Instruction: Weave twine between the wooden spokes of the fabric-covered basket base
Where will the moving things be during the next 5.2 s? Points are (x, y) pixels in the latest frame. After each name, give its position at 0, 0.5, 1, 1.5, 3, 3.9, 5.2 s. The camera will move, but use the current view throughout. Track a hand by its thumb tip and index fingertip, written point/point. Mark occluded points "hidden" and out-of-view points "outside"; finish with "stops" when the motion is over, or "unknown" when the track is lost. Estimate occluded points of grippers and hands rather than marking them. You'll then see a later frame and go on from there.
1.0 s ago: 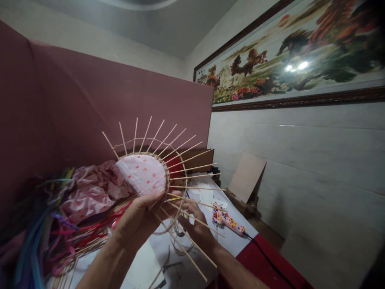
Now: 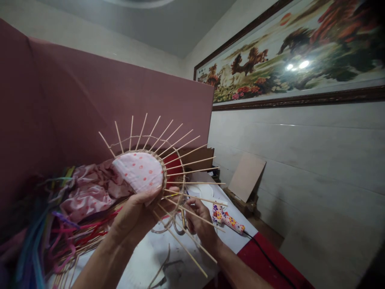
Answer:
polka-dot basket base with wooden spokes: (144, 173) (127, 169) (127, 169) (128, 169) (138, 170) (148, 173) (137, 169)
tan twine: (179, 212) (190, 195) (195, 184) (198, 182) (198, 177) (192, 191) (182, 193)
left hand: (163, 190)/(170, 185) (150, 184)/(157, 177) (149, 185)/(156, 178) (150, 187)/(157, 179) (157, 191)/(167, 187) (164, 194)/(174, 193) (157, 191)/(165, 186)
right hand: (185, 204)/(186, 208) (204, 189)/(204, 188) (215, 181)/(217, 179) (216, 175)/(218, 174) (213, 165)/(213, 166) (186, 180)/(191, 180) (226, 219)/(223, 212)

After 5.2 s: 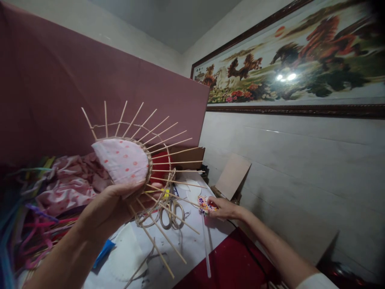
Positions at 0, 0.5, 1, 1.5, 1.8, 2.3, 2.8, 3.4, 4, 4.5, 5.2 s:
polka-dot basket base with wooden spokes: (126, 163) (127, 163) (143, 166) (146, 168) (146, 168) (146, 168) (146, 168) (146, 168) (145, 168) (145, 168) (150, 169)
tan twine: (171, 189) (168, 193) (178, 205) (177, 210) (177, 210) (178, 210) (177, 210) (177, 211) (175, 212) (175, 213) (177, 216)
floral hot glue gun: (208, 206) (224, 186) (210, 190) (206, 188) (206, 187) (207, 187) (207, 187) (207, 188) (205, 194) (208, 208) (205, 219)
left hand: (146, 186)/(154, 182) (149, 186)/(157, 185) (161, 194)/(168, 194) (162, 194)/(169, 196) (162, 194)/(169, 196) (162, 194)/(169, 196) (162, 194)/(170, 197) (162, 195)/(170, 199) (162, 194)/(169, 198) (162, 196)/(169, 200) (169, 199)/(172, 202)
right hand: (210, 215)/(209, 208) (222, 192)/(218, 194) (205, 200)/(211, 213) (201, 198)/(198, 202) (202, 198)/(202, 202) (203, 198)/(210, 209) (203, 198)/(207, 207) (203, 199)/(203, 205) (202, 205)/(193, 202) (209, 215)/(209, 212) (212, 223)/(211, 221)

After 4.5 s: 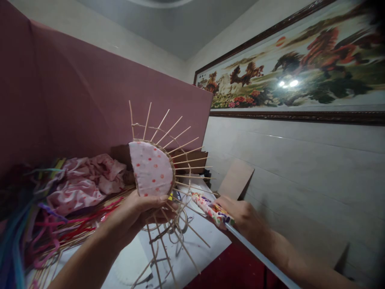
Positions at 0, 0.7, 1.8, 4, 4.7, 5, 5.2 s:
tan twine: (180, 215) (183, 218) (183, 219) (188, 205) (189, 209) stops
floral hot glue gun: (213, 211) (210, 222) (227, 196) (219, 219) stops
left hand: (169, 197)/(175, 202) (176, 200)/(179, 204) (174, 197)/(178, 200) (161, 190)/(170, 196) (163, 196)/(174, 199) stops
right hand: (214, 218)/(214, 216) (217, 226)/(216, 225) (222, 210)/(217, 213) (195, 192)/(200, 197) (193, 190)/(198, 195) stops

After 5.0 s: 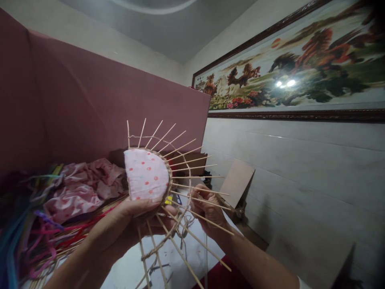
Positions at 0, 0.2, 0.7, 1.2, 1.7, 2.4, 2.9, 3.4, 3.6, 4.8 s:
tan twine: (187, 214) (187, 214) (186, 215) (185, 216) (185, 214) (186, 211) (197, 198) (200, 187) (199, 187) (186, 194)
right hand: (192, 195)/(196, 198) (190, 193)/(195, 200) (191, 194)/(192, 196) (191, 197)/(193, 204) (189, 197)/(191, 204) (192, 200)/(191, 194) (212, 197)/(211, 197) (222, 176)/(224, 174) (218, 172)/(220, 170) (187, 181)/(188, 180)

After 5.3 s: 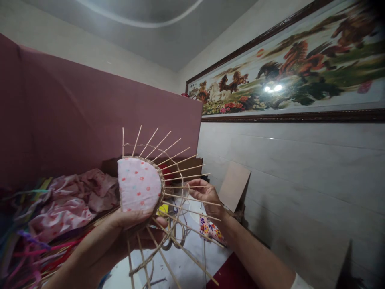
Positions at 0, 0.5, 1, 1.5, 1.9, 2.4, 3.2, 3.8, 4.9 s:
polka-dot basket base with wooden spokes: hidden (138, 184) (143, 196) (121, 237) (104, 248) (107, 253) (121, 253) (131, 256) (132, 259)
tan twine: (183, 201) (183, 206) (186, 216) (171, 247) (159, 249) (156, 249) (168, 249) (173, 258) (171, 258)
floral hot glue gun: (208, 227) (208, 227) (208, 227) (208, 227) (213, 230) (215, 224) (231, 215) (204, 249) (199, 247)
right hand: (188, 189)/(190, 185) (211, 200)/(209, 209) (196, 217)/(196, 225) (210, 210)/(209, 216) (214, 241)/(213, 224) (214, 229)/(214, 223) (230, 224)/(222, 222) (203, 258)/(218, 258) (199, 254)/(218, 258)

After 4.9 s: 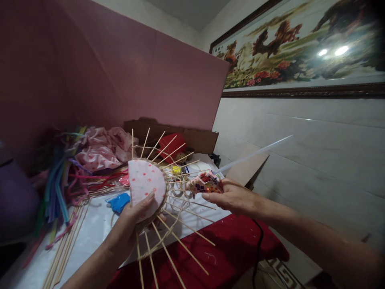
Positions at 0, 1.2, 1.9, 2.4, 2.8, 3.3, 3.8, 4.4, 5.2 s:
polka-dot basket base with wooden spokes: (148, 188) (148, 189) (149, 189) (149, 188) (149, 189) (148, 189) (143, 186) (138, 183) (145, 186)
tan twine: (179, 194) (180, 194) (180, 194) (180, 193) (180, 193) (179, 194) (175, 192) (177, 192) (189, 190)
floral hot glue gun: (206, 184) (206, 185) (208, 185) (208, 184) (209, 185) (214, 179) (229, 163) (214, 188) hidden
left hand: (156, 194)/(161, 201) (155, 194)/(162, 199) (156, 195)/(162, 200) (156, 194)/(163, 198) (157, 194)/(163, 197) (156, 194)/(163, 199) (153, 191)/(156, 194) (146, 187)/(153, 195) (152, 193)/(161, 211)
right hand: (204, 196)/(221, 202) (205, 197)/(224, 203) (205, 197)/(224, 201) (205, 196)/(223, 201) (206, 196)/(226, 202) (208, 188)/(225, 199) (222, 173)/(226, 182) (213, 186)/(211, 179) (196, 183)/(199, 186)

